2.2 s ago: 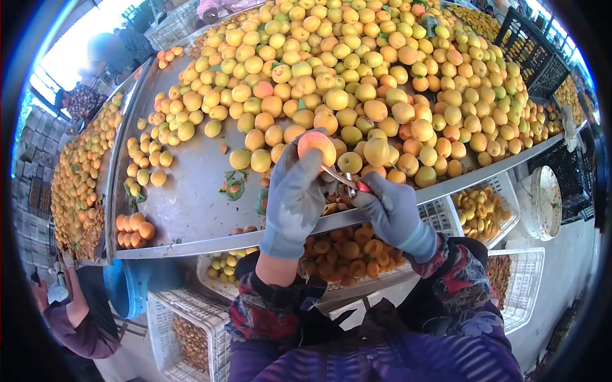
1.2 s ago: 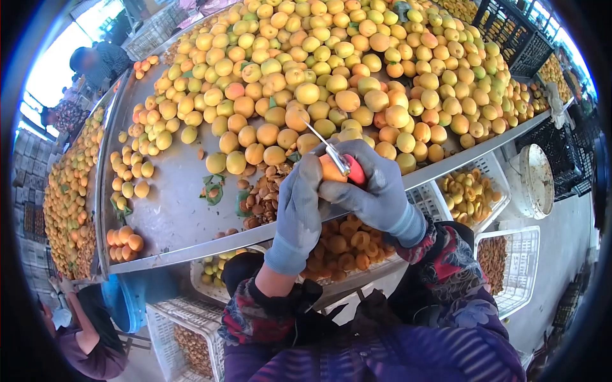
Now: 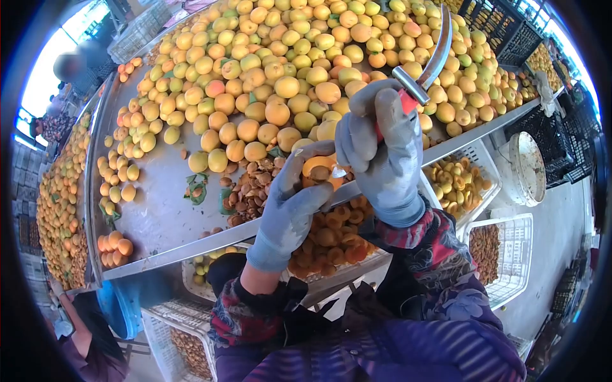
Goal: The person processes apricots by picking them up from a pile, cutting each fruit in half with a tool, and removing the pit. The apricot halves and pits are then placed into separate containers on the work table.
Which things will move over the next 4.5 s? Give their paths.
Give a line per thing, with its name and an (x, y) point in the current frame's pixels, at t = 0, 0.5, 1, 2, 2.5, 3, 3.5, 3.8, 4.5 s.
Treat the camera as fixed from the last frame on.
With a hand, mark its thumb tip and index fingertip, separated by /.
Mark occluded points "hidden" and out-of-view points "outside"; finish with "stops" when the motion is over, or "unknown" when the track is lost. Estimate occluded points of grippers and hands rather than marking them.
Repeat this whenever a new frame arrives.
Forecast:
red-handled curved knife: (411, 88) (402, 91) (389, 95) (383, 98) (372, 98) (376, 100) (375, 101) (381, 100) (396, 98)
orange-red apricot: (321, 172) (328, 174) (334, 177) (305, 172) (302, 164) (343, 256) (316, 219) (305, 205) (285, 179)
left hand: (328, 190)/(328, 148) (343, 189)/(340, 152) (344, 191)/(336, 153) (276, 150)/(312, 146) (286, 179)/(297, 140) (292, 249)/(341, 200) outside/(414, 357) outside/(401, 346) (283, 196)/(281, 166)
right hand: (387, 99)/(360, 108) (395, 98)/(355, 111) (408, 90)/(370, 105) (387, 89)/(365, 102) (371, 96)/(350, 111) (372, 97)/(352, 111) (373, 97)/(351, 112) (381, 96)/(359, 108) (394, 94)/(374, 106)

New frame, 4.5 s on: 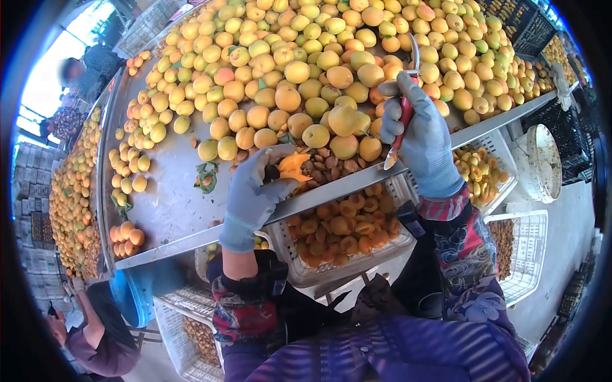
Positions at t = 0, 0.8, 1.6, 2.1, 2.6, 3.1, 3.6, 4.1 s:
red-handled curved knife: (410, 81) (410, 71) (324, 144) (324, 148) (319, 149) (320, 142) (314, 145) (313, 144)
orange-red apricot: (295, 166) hidden (280, 169) stops
yellow apricot: (344, 120) (340, 108) (281, 124) (280, 127) (279, 128) (282, 119) (272, 112) (268, 111)
left hand: (292, 185)/(290, 153) (346, 123)/(332, 94) (303, 145)/(278, 93) (309, 152)/(281, 94) (309, 151)/(278, 98) (299, 129)/(278, 95) (278, 117)/(272, 91) (244, 106)/(261, 96)
right hand: (408, 77)/(387, 90) (413, 79)/(391, 89) (326, 151)/(327, 162) (330, 154)/(327, 165) (318, 158)/(323, 158) (315, 154)/(323, 160) (309, 159)/(322, 154) (308, 159)/(324, 151)

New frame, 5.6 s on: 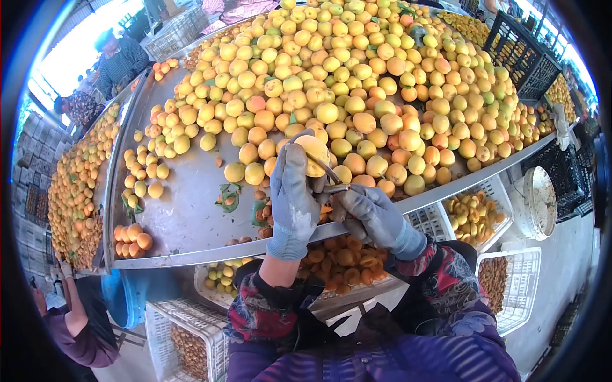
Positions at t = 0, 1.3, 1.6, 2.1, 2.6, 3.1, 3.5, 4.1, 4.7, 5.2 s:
red-handled curved knife: (338, 187) (378, 158) (419, 129) (508, 181) (453, 108) (446, 129) (435, 116) (416, 126) (363, 147) (351, 154)
yellow apricot: (311, 156) (360, 192) (359, 178) (367, 175) (368, 181) (369, 190) (370, 187) (370, 185) (347, 178) (339, 173)
left hand: (290, 144)/(313, 136) (343, 175)/(363, 173) (337, 159)/(370, 163) (357, 166)/(369, 147) (373, 199)/(374, 155) (383, 203)/(379, 166) (387, 199)/(377, 165) (384, 194)/(376, 167) (324, 156)/(348, 163) (289, 151)/(316, 147)
right hand: (347, 196)/(346, 216) (361, 164)/(371, 165) (406, 144)/(398, 139) (511, 165)/(504, 164) (446, 107)/(420, 126) (438, 125)/(408, 148) (440, 116)/(411, 134) (431, 118)/(408, 134) (351, 161)/(358, 151) (356, 176)/(366, 153)

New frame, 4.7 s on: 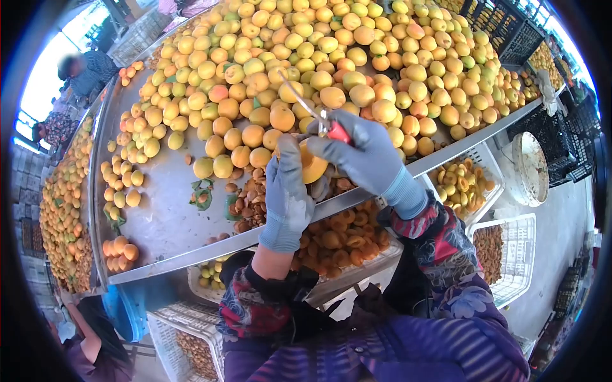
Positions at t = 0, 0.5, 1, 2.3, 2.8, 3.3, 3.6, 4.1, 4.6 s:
red-handled curved knife: (325, 124) (313, 134) (504, 161) (383, 142) (388, 137) (402, 94) (392, 94) (338, 127) (327, 145)
yellow-orange apricot: (383, 111) (383, 111) (383, 111) (383, 111) (383, 111) (383, 111) (375, 105) (315, 147) (275, 147)
left hand: (283, 140)/(313, 144) (247, 140)/(277, 130) (291, 191)/(281, 170) (391, 379)/(425, 303) (372, 370)/(421, 350) (314, 165)/(313, 153) (315, 163)/(314, 148) (322, 166)/(303, 123) (257, 148)/(276, 125)
right hand: (311, 142)/(320, 130) (322, 158)/(331, 130) (493, 164)/(495, 166) (370, 157)/(371, 157) (374, 150)/(372, 150) (391, 113)/(404, 104) (375, 113)/(377, 107) (338, 138)/(316, 139) (335, 150)/(315, 167)

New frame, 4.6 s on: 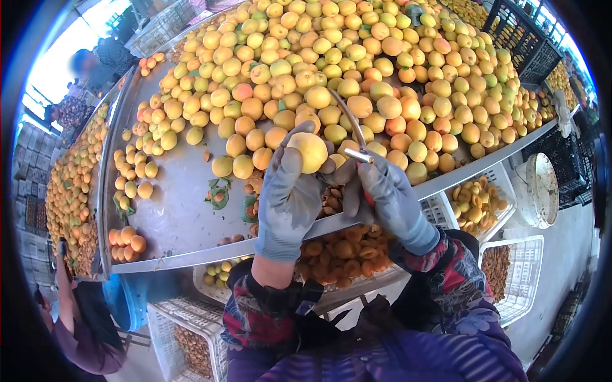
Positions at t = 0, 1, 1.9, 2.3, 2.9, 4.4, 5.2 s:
red-handled curved knife: (361, 156) (339, 185) (339, 179) (332, 180) (334, 183) (383, 129) (373, 137)
yellow-orange apricot: (307, 153) (318, 162) (316, 150) (304, 146) (299, 145) (344, 164) (345, 173)
left hand: (289, 153)/(308, 130) (319, 168)/(321, 132) (315, 157)/(311, 131) (285, 148)/(300, 130) (271, 142)/(297, 132) (302, 151)/(339, 154) (359, 182)/(349, 148)
right hand: (369, 162)/(345, 177) (343, 192)/(334, 188) (333, 191)/(342, 189) (328, 193)/(338, 186) (327, 195)/(341, 184) (386, 143)/(353, 151) (369, 151)/(358, 169)

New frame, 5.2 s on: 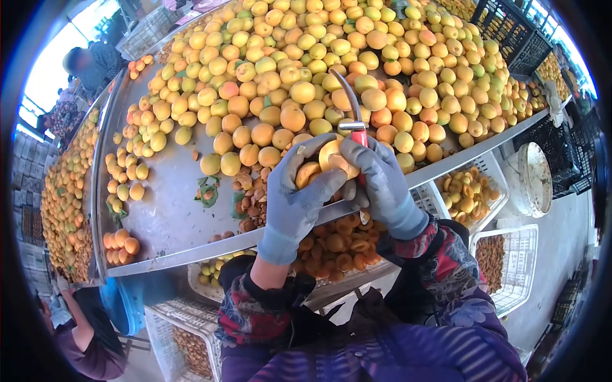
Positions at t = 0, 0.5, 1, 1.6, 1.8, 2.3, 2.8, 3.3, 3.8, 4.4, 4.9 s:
red-handled curved knife: (354, 127) (357, 130) (356, 128) (348, 146) (351, 155) (371, 118) (358, 141) (364, 142) (438, 127) (382, 90) (368, 97)
yellow-orange apricot: (327, 164) (335, 161) (330, 166) (313, 165) (309, 165) (295, 169) (295, 157) (298, 162) (415, 142) hidden hidden
pale orange apricot: (373, 99) (373, 99) (373, 99) (373, 99) (373, 99) (373, 99) (373, 99) (373, 99) (373, 99) (375, 98) (343, 121)
left hand: (341, 173)/(330, 139) (340, 168)/(328, 136) (346, 181)/(332, 143) (319, 159)/(324, 147) (316, 166)/(319, 147) (314, 174)/(314, 153) (281, 146)/(301, 127) (277, 152)/(293, 149) (284, 143)/(296, 135) (303, 148)/(307, 138) (310, 154)/(305, 126)
right hand: (350, 141)/(340, 160) (356, 141)/(343, 163) (350, 144)/(338, 153) (329, 165)/(347, 152) (325, 176)/(345, 151) (361, 131)/(347, 136) (364, 160)/(339, 177) (350, 169)/(341, 163) (424, 158)/(429, 146) (386, 115)/(391, 90) (362, 129)/(344, 113)

